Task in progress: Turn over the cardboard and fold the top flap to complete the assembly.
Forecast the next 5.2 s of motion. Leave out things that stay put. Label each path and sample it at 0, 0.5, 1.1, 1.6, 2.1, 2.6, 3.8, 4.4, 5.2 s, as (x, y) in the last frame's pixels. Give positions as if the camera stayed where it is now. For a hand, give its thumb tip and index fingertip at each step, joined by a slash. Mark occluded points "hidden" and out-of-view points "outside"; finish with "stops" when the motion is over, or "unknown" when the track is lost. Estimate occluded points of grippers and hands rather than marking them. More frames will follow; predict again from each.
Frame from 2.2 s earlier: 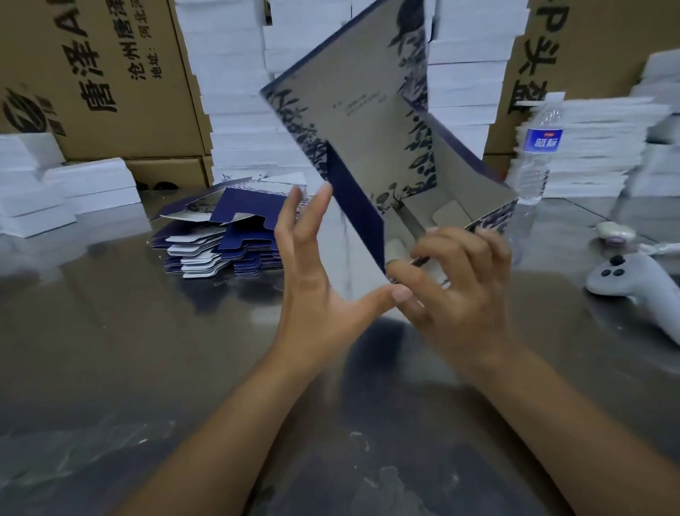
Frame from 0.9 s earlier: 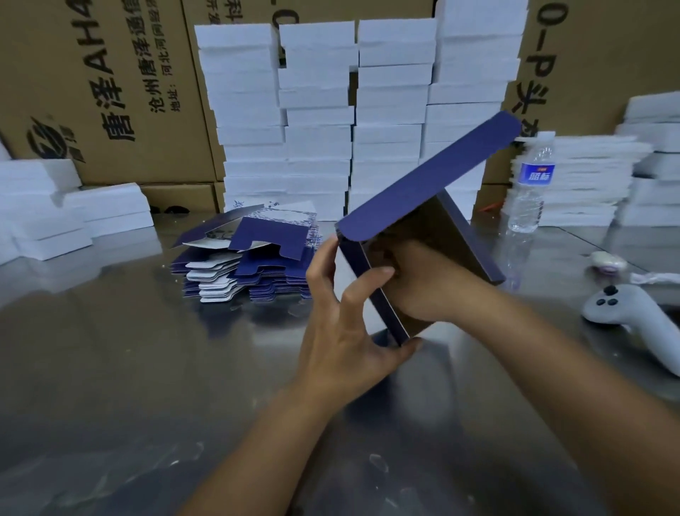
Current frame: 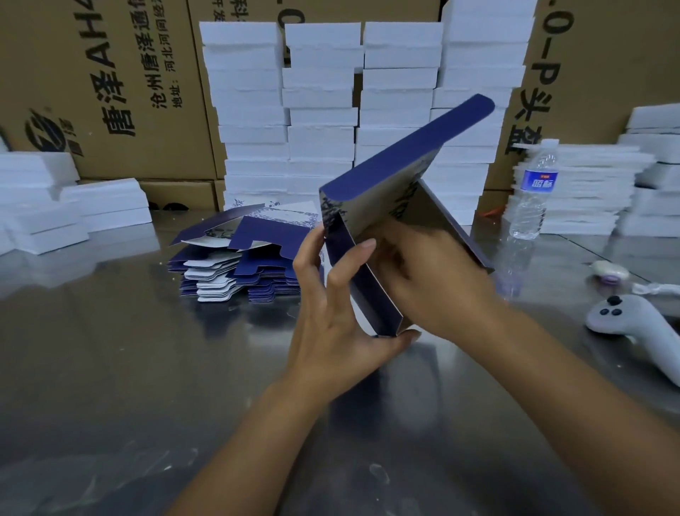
navy and white floral cardboard box: (395, 245) (398, 253) (401, 256) (402, 270) (411, 287) (419, 291) (402, 321) (406, 331) (419, 340)
left hand: (413, 328)/(367, 239) (418, 326)/(358, 220) (368, 278)/(337, 223) (385, 283)/(382, 275) (397, 280)/(399, 294) (385, 279)/(387, 293) (327, 251)/(342, 249) (352, 257)/(361, 243) (354, 269)/(369, 255)
right hand: (379, 245)/(367, 247) (382, 315)/(391, 308) (413, 290)/(427, 241) (419, 289)/(409, 291) (420, 286)/(420, 299) (441, 277)/(443, 301) (494, 260)/(474, 234) (452, 274)/(449, 304) (440, 274)/(477, 292)

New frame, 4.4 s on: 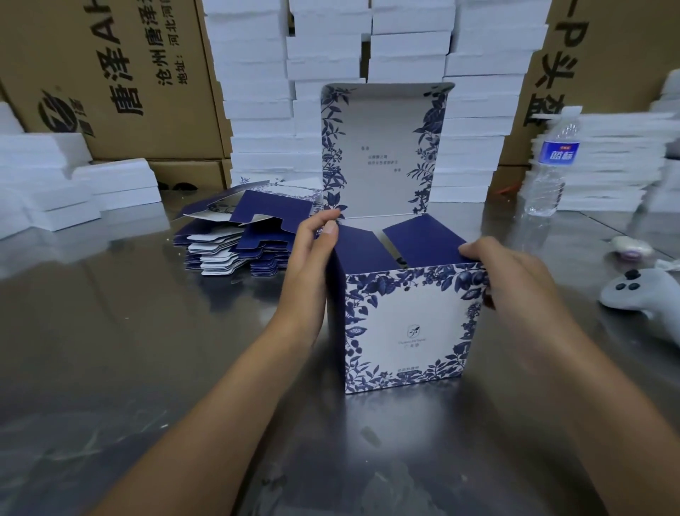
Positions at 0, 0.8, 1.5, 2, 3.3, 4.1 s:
navy and white floral cardboard box: (402, 298) (414, 307) (417, 306) (419, 306) (418, 327) (414, 329)
left hand: (345, 221)/(356, 208) (348, 235)/(364, 220) (358, 233)/(367, 214) (359, 234)/(367, 216) (384, 227)/(380, 240) (350, 230)/(348, 235)
right hand: (452, 241)/(447, 270) (441, 241)/(477, 258) (434, 226)/(442, 232) (436, 220)/(440, 212) (388, 213)/(397, 241) (404, 218)/(423, 240)

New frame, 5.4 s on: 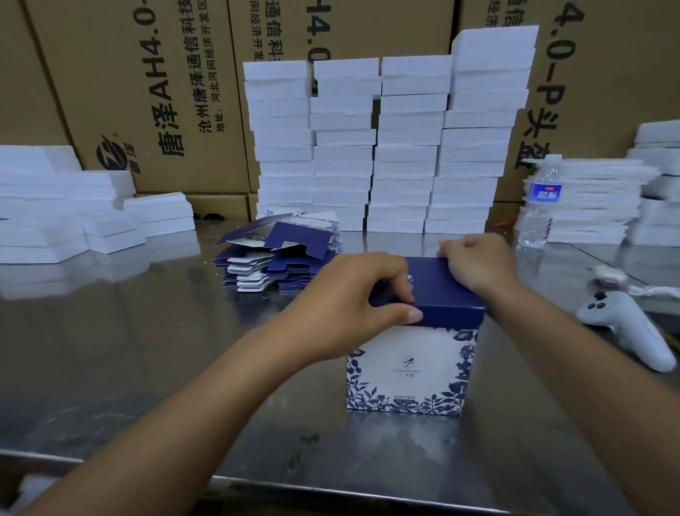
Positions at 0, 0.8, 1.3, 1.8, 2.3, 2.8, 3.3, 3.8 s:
navy and white floral cardboard box: (409, 335) (399, 315) (398, 316) (402, 316) (401, 315) (395, 312) (411, 275) hidden
left hand: (420, 311)/(405, 307) (396, 284)/(399, 278) (387, 281)/(395, 276) (370, 274)/(386, 272) (360, 276)/(382, 269) (361, 281)/(377, 266) (395, 263)/(403, 250) unknown
right hand: (442, 241)/(445, 268) (416, 284)/(412, 283) (419, 283)/(416, 276) (429, 278)/(427, 273) (446, 273)/(443, 275) (427, 290)/(433, 263) (373, 284)/(442, 231) unknown

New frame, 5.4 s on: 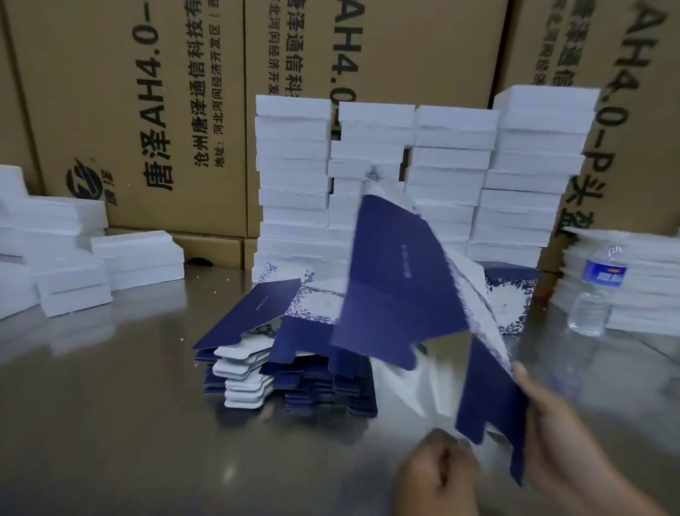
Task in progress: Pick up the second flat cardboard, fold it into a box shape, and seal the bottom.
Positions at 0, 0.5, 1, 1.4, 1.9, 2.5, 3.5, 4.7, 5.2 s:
navy and white floral cardboard box: hidden (470, 383) (462, 407) (452, 418) (461, 435) (466, 465) (473, 492) (512, 508) (509, 514)

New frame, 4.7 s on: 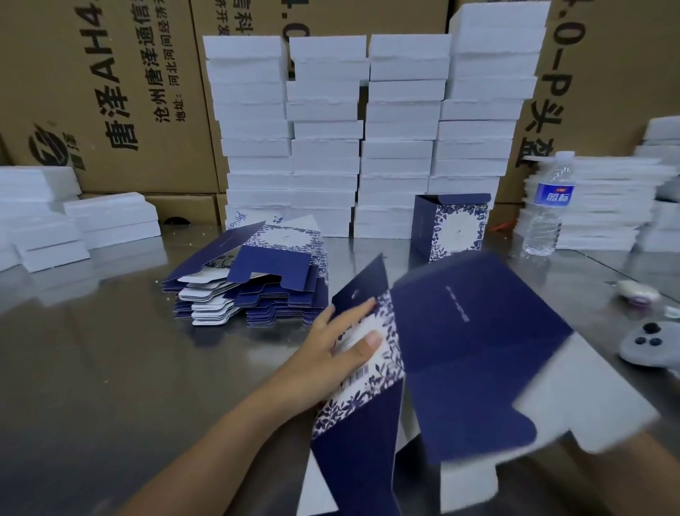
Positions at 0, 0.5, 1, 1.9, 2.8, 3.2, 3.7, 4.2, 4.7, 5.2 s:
navy and white floral cardboard box: (409, 356) (421, 373) (431, 357) (405, 330) (391, 308) (397, 294) (394, 288) (396, 282) (375, 305) (373, 296)
left hand: (382, 332)/(379, 293) (397, 365)/(386, 325) (336, 304)/(352, 311) (298, 286)/(324, 310) (299, 287)/(325, 304) (301, 283)/(328, 308) (308, 288)/(333, 307) (305, 293)/(330, 305) (307, 296)/(318, 310) (329, 331)/(342, 291)

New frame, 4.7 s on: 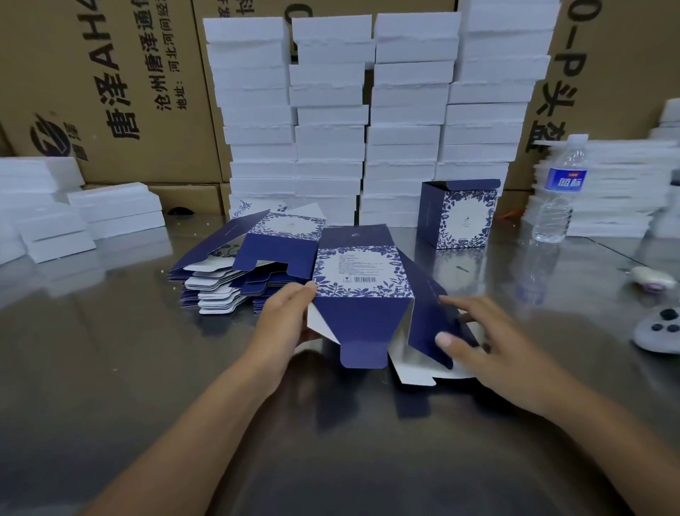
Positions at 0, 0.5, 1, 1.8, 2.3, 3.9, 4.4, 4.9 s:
navy and white floral cardboard box: (385, 293) (382, 283) (396, 281) (388, 282) (394, 282) (437, 235) (446, 240) (413, 248)
left hand: (315, 284)/(326, 297) (337, 319)/(350, 278) (374, 341)/(343, 256) (348, 293)/(332, 262) (345, 299)/(349, 291) (367, 303)/(381, 335) (388, 314)/(404, 356) (417, 316)/(414, 360)
right hand: (443, 338)/(433, 298) (442, 340)/(430, 283) (482, 293)/(445, 313) (469, 293)/(439, 327) (477, 289)/(453, 309) (437, 306)/(438, 337) (417, 323)/(425, 359) (413, 322)/(421, 369)

